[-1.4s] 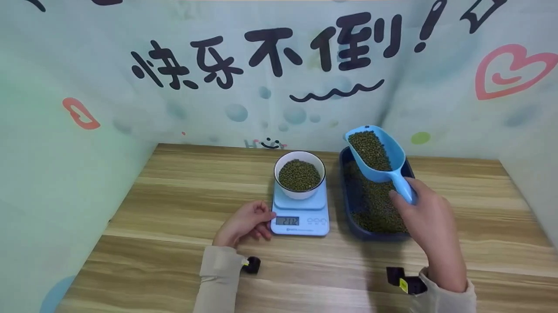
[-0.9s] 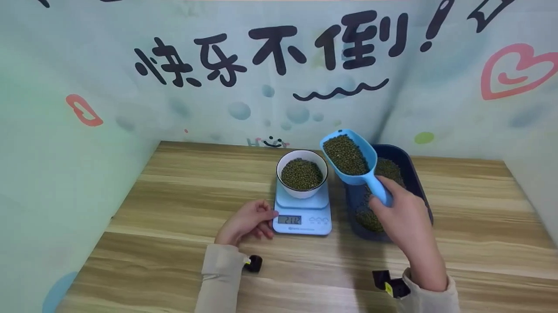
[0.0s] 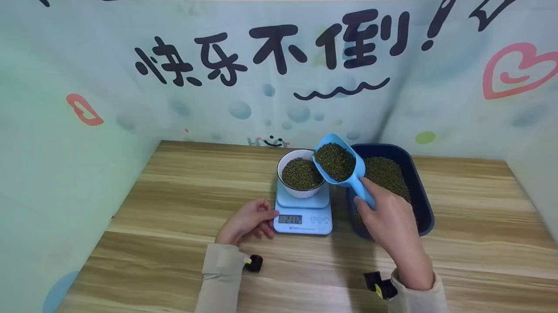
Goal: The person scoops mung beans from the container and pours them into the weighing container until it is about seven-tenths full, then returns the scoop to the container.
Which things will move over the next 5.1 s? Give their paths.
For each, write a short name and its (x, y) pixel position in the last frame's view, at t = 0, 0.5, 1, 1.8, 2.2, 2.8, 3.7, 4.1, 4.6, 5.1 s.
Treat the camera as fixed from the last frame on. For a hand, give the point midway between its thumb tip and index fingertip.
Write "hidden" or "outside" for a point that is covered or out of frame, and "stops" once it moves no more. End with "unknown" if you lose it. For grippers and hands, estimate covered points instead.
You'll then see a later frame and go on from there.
light blue plastic scoop: (342, 165) (340, 164) (339, 164) (336, 164) (336, 164) (334, 163) (323, 164) (322, 162) (328, 162) (327, 162)
right hand: (357, 182) (354, 181) (352, 181) (349, 181) (348, 181) (345, 182) (337, 183) (337, 183) (342, 182) (342, 182)

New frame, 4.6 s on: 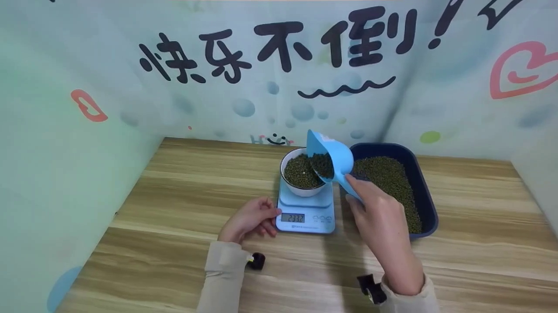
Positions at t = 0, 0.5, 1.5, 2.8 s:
light blue plastic scoop: (332, 161) (331, 160) (320, 160) (322, 156)
right hand: (345, 181) (345, 181) (334, 182) (339, 179)

